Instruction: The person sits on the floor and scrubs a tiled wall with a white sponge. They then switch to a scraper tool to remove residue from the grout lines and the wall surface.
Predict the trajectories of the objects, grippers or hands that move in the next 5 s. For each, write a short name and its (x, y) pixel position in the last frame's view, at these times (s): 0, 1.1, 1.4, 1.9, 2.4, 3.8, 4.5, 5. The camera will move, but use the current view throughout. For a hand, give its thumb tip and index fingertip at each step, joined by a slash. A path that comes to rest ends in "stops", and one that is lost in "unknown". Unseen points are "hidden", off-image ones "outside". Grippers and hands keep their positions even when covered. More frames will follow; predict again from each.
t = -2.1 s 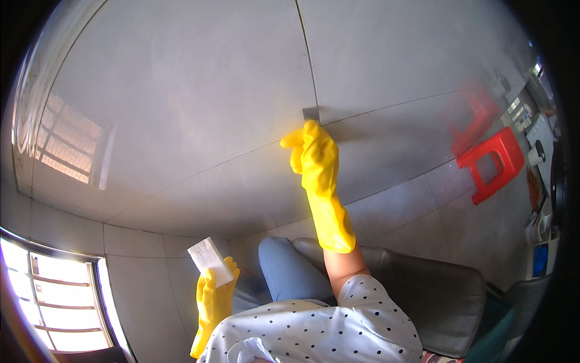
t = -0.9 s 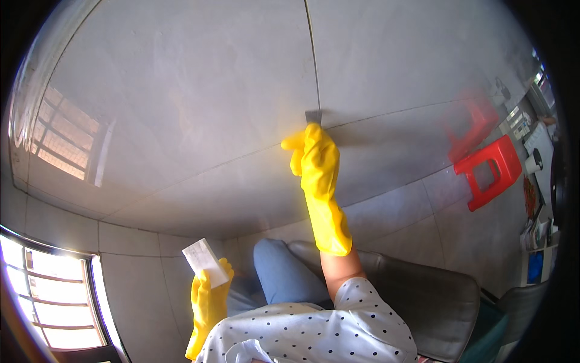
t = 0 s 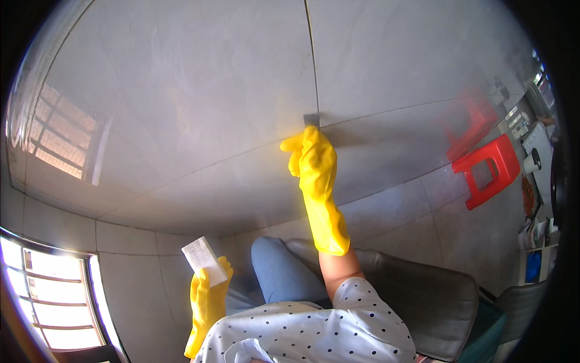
red-handled scraper: (312, 122) (331, 124) (323, 123) (324, 124) (295, 86) outside outside outside
right hand: (309, 131)/(292, 144) (331, 128)/(311, 149) (327, 123)/(308, 149) (328, 126)/(309, 152) (303, 91)/(273, 106) outside outside outside

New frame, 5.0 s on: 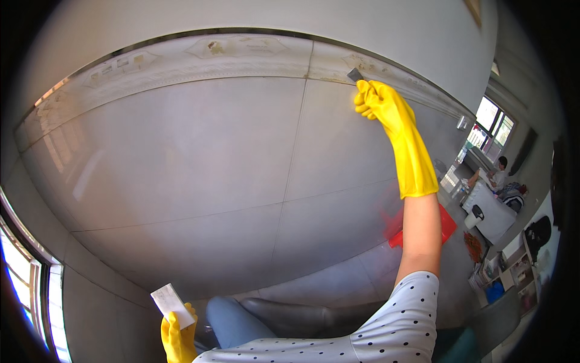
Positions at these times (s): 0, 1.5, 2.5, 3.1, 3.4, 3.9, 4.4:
red-handled scraper: (356, 77) (301, 61) (318, 53) (328, 59) (325, 64) (332, 67) (328, 61)
right hand: (359, 81)/(357, 97) (308, 53)/(314, 53) (324, 52)/(333, 53) (336, 56)/(340, 57) (331, 59)/(343, 53) (349, 59)/(352, 47) (336, 53)/(334, 30)

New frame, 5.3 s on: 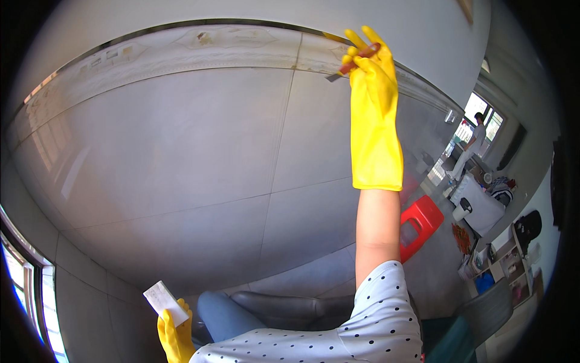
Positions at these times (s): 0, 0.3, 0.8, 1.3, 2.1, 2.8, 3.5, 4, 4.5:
red-handled scraper: (350, 65) (347, 69) (332, 66) (329, 68) (326, 65) (332, 55) (330, 60) (340, 61) (341, 61)
right hand: (355, 55)/(363, 29) (358, 57)/(360, 29) (366, 25)/(349, 15) (368, 15)/(341, 16) (359, 12)/(336, 16) (361, 7)/(339, 9) (361, 8)/(337, 15) (370, 14)/(348, 17) (373, 16)/(352, 20)

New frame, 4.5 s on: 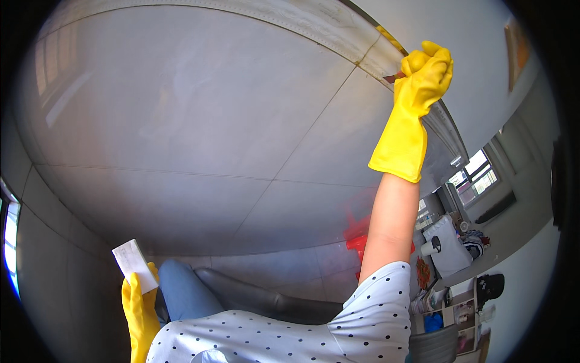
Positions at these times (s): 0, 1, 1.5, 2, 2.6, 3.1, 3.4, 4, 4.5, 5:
white sponge: (135, 265) (134, 265) (135, 265) (135, 264) (135, 265) (136, 265) (136, 265) (134, 265) (173, 243) (265, 256)
red-handled scraper: (397, 77) (397, 79) (393, 74) (369, 55) (377, 57) (382, 60) (378, 57) (384, 80) (361, 124) (255, 220)
left hand: (130, 275)/(138, 266) (131, 276)/(137, 267) (131, 275)/(139, 267) (131, 276)/(138, 267) (131, 276)/(138, 267) (132, 276)/(138, 265) (131, 277)/(139, 265) (131, 276)/(136, 264) (171, 265)/(184, 242) (235, 270)/(253, 244)
right hand: (444, 53)/(423, 47) (442, 56)/(423, 49) (441, 47)/(420, 38) (427, 18)/(399, 11) (426, 27)/(403, 20) (425, 28)/(403, 21) (427, 25)/(403, 20) (430, 52)/(411, 46) (407, 82)/(359, 54) (291, 135)/(260, 160)

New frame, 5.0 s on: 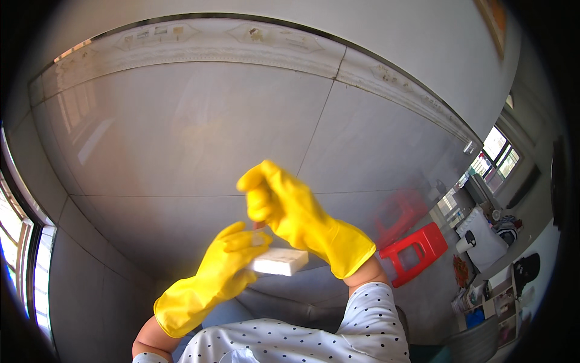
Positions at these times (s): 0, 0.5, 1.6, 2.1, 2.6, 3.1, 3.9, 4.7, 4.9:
white sponge: (279, 261) (209, 272) (179, 277) (179, 279) (180, 281) (183, 283) (203, 280) (191, 278) (190, 275)
red-handled scraper: (260, 224) (341, 65) (344, 64) (340, 63) (347, 59) (338, 65) (240, 224) (393, 91) (393, 89)
left hand: (254, 276)/(267, 250) (210, 285)/(200, 264) (182, 287)/(168, 276) (181, 291)/(167, 280) (182, 293)/(168, 281) (184, 295)/(171, 283) (205, 295)/(203, 265) (191, 289)/(182, 280) (195, 286)/(184, 278)
right hand: (282, 148)/(258, 173) (385, 33)/(358, 34) (379, 24)/(356, 30) (376, 18)/(351, 24) (374, 18)/(354, 26) (376, 22)/(352, 31) (256, 188)/(233, 196) (438, 73)/(415, 83) (425, 62)/(405, 72)

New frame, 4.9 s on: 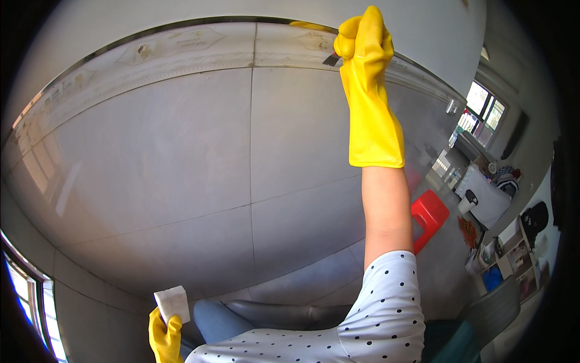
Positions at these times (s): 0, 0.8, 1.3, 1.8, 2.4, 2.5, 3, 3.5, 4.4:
white sponge: (172, 305) (179, 304) (179, 304) (179, 306) (177, 305) (176, 306) (181, 307) (180, 308) (184, 312)
red-handled scraper: (334, 57) (337, 62) (332, 61) (302, 49) (298, 49) (294, 57) (292, 56) (284, 58) (281, 55)
right hand: (367, 13)/(344, 33) (374, 18)/(362, 49) (370, 13)/(353, 39) outside/(312, 24) outside/(312, 22) outside/(311, 25) (342, 8)/(316, 38) (335, 3)/(313, 38) outside/(300, 27)

